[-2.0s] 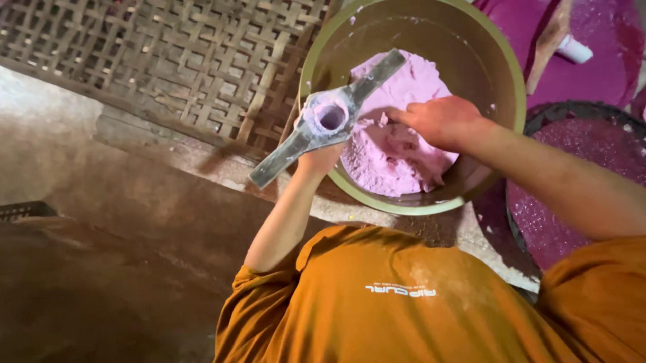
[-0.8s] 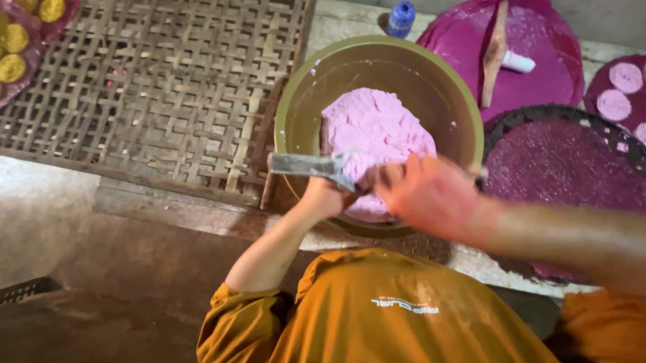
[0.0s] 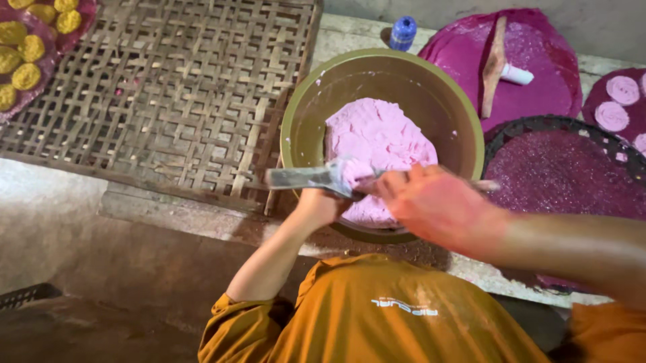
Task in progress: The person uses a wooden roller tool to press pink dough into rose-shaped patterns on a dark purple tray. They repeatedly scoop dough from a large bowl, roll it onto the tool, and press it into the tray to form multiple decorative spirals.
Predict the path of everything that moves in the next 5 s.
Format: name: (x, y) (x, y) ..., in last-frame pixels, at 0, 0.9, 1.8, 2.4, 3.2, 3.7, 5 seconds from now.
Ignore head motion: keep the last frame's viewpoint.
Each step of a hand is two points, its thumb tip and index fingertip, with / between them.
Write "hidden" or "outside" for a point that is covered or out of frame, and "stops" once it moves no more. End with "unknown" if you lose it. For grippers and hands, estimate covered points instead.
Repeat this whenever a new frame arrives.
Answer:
dough press barrel with dark handles and orange nozzle: (346, 178) (312, 144) (271, 104) (248, 194) (430, 254) (523, 295) (628, 251)
wooden plunger with white peg: (497, 68) (497, 68) (497, 68) (492, 58) (599, 259) (579, 322) outside
thin wooden dough stick: (389, 182) (346, 119) (351, 147) (374, 195) stops
left hand: (348, 168)/(355, 163) (324, 140)/(315, 129) (267, 98)/(270, 89) (274, 195)/(265, 185) (438, 284)/(451, 267) (533, 333)/(561, 314) (538, 215)/(528, 178)
right hand: (397, 196)/(383, 178) (401, 168)/(378, 130) (375, 174)/(366, 152) (473, 77)/(492, 72) (591, 266)/outside (556, 337)/(593, 306) outside/(618, 281)

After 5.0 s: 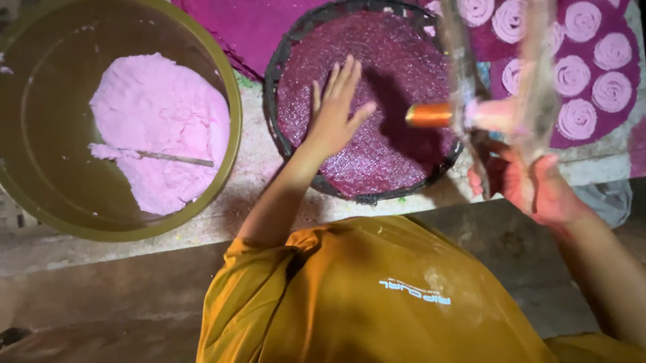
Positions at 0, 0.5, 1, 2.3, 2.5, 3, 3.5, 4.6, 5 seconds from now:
dough press barrel with dark handles and orange nozzle: (462, 113) (394, 163) (367, 149) (339, 154) (347, 170) (353, 130) (351, 179) (467, 154) (429, 114)
wooden plunger with white peg: (532, 113) (424, 132) (387, 127) (364, 127) (373, 148) (381, 109) (372, 157) (543, 131) (485, 92)
left hand: (380, 101)/(365, 58) (324, 104)/(333, 82) (281, 89)/(301, 80) (247, 67)/(268, 68) (259, 90)/(274, 91) (269, 41)/(295, 53) (265, 94)/(285, 94) (392, 24)/(428, 50) (355, 23)/(385, 36)
right hand: (557, 154)/(468, 147) (470, 149)/(445, 176) (431, 149)/(434, 180) (418, 149)/(418, 176) (427, 167)/(429, 202) (431, 130)/(433, 160) (430, 171)/(429, 209) (583, 169)/(531, 187) (519, 122)/(485, 150)

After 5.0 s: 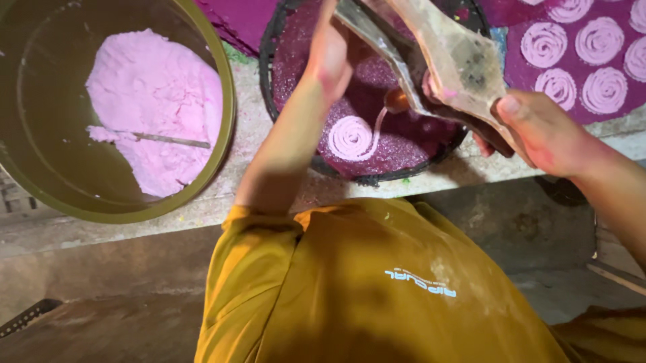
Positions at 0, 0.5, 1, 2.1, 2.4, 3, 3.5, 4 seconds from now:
dough press barrel with dark handles and orange nozzle: (416, 93) (425, 52) (480, 59) (549, 120) (543, 117) (527, 119) (518, 116) (516, 116)
wooden plunger with white peg: (466, 67) (478, 26) (539, 55) (597, 140) (590, 140) (575, 138) (564, 134) (563, 130)
left hand: outside/(371, 10) (385, 83)/(389, 68) (350, 71)/(362, 55) (375, 109)/(381, 103) (400, 108)/(405, 104) (361, 106)/(368, 99) (340, 114)/(351, 104) (283, 108)/(291, 101)
right hand: (507, 99)/(475, 130) (512, 58)/(459, 72) (561, 101)/(494, 85) (598, 184)/(543, 153) (592, 183)/(537, 149) (573, 181)/(521, 149) (563, 177)/(509, 146) (561, 178)/(511, 143)

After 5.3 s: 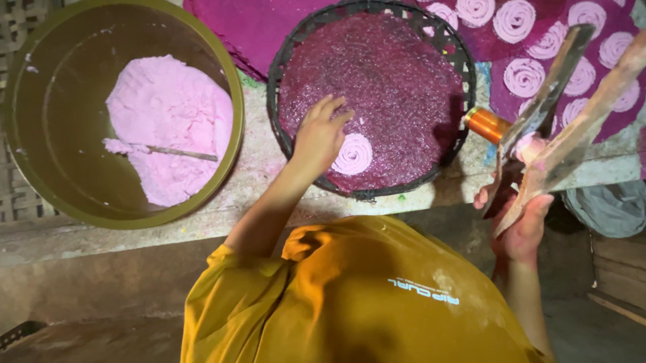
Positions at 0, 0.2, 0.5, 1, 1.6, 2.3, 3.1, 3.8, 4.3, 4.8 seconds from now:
dough press barrel with dark handles and orange nozzle: (513, 139) (510, 138) (512, 139) (492, 124) (510, 134) (452, 121) (346, 139) (328, 147) (321, 129) (361, 132)
wooden plunger with white peg: (557, 156) (559, 154) (559, 155) (539, 141) (556, 150) (498, 124) (367, 113) (352, 121) (346, 107) (391, 104)
round black basket tray with dark purple liner: (371, 98) (371, 98) (371, 98) (371, 98) (371, 98) (376, 113) (359, 110) stops
left hand: (339, 130)/(351, 111) (358, 125)/(362, 114) (331, 115)/(332, 112) (351, 138)/(357, 128) (163, 112)/(155, 86) (288, 141)/(274, 116) (253, 64)/(277, 71) (228, 71)/(258, 82) (212, 44)/(246, 57) (258, 40)/(294, 48)
right hand: (557, 202)/(511, 167) (553, 200)/(504, 170) (553, 199)/(507, 167) (536, 187)/(489, 157) (552, 191)/(510, 160) (503, 175)/(454, 152) (404, 123)/(419, 162) (387, 134)/(399, 161) (380, 121)/(381, 136) (434, 119)/(443, 159)

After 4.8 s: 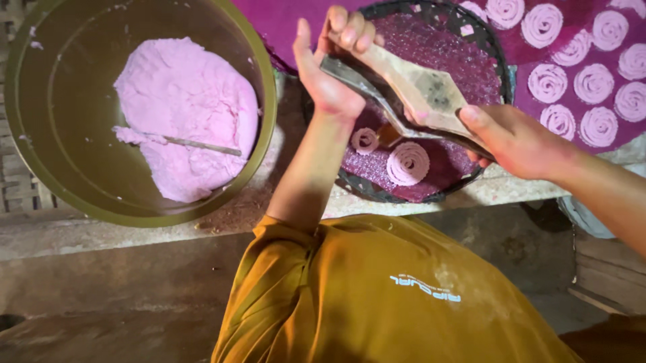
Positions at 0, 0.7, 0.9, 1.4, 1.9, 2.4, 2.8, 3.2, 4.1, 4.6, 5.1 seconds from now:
dough press barrel with dark handles and orange nozzle: (396, 121) (448, 79) (470, 87) (376, 131) (361, 120) (375, 118) (363, 137) (357, 109) (343, 109) (388, 132) (400, 92)
wooden plunger with white peg: (430, 94) (491, 64) (514, 82) (405, 107) (382, 100) (402, 95) (389, 114) (384, 84) (366, 84) (415, 109) (434, 73)
small pink dough coil: (364, 140) (366, 139) (325, 125) hidden hidden hidden hidden hidden hidden hidden hidden
left hand: (298, 20)/(337, 30) (369, 148)/(378, 118) (325, 131)/(329, 115) (284, 49)/(317, 52) (276, 48)/(300, 64) (285, 36)/(311, 53) (266, 53)/(295, 68) (265, 19)/(292, 36) (243, 21)/(269, 37) (307, 52)/(325, 66) (322, 11)/(347, 11)
right hand: (469, 111)/(471, 152) (518, 99)/(469, 102) (542, 111)/(483, 118) (438, 117)/(439, 158) (409, 110)/(417, 130) (438, 105)/(439, 129) (425, 125)/(433, 155) (418, 97)/(419, 118) (400, 94)/(406, 118) (453, 121)/(459, 150) (470, 91)/(475, 124)

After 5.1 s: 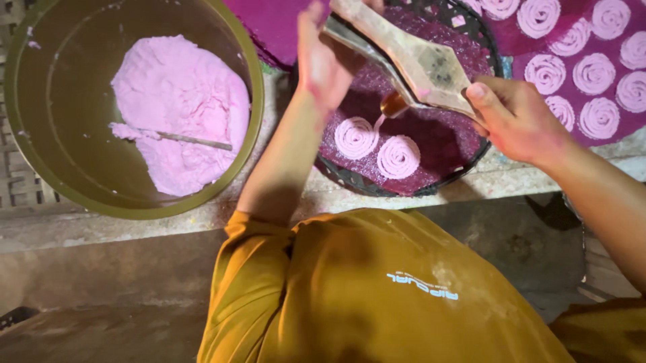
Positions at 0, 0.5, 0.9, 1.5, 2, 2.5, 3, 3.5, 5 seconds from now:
dough press barrel with dark handles and orange nozzle: (402, 89) (401, 58) (444, 71) (498, 98) (510, 105) (514, 114) (367, 256) outside (159, 166)
wooden plunger with white peg: (436, 69) (429, 39) (477, 58) (535, 91) (546, 99) (552, 106) (407, 289) outside (94, 128)
round black basket tray with dark purple liner: (400, 96) (400, 96) (400, 96) (409, 95) (406, 94) (401, 96) (419, 116) stops
pink dough spiral: (355, 138) (360, 139) (365, 138) (376, 145) (376, 145) (376, 145) (376, 145) (376, 145) hidden
left hand: (325, 9)/(349, 9) (367, 92)/(366, 68) (343, 120)/(342, 100) (337, 135)/(343, 123) (329, 140)/(340, 117) (328, 146)/(335, 127) (413, 291)/(431, 258) outside/(296, 354) (187, 189)/(187, 178)
right hand: (472, 86)/(477, 120) (463, 60)/(464, 93) (510, 87)/(474, 103) (561, 128)/(499, 143) (566, 139)/(504, 150) (569, 153)/(507, 156) (456, 313)/(469, 263) outside/(376, 344) (164, 180)/(128, 168)

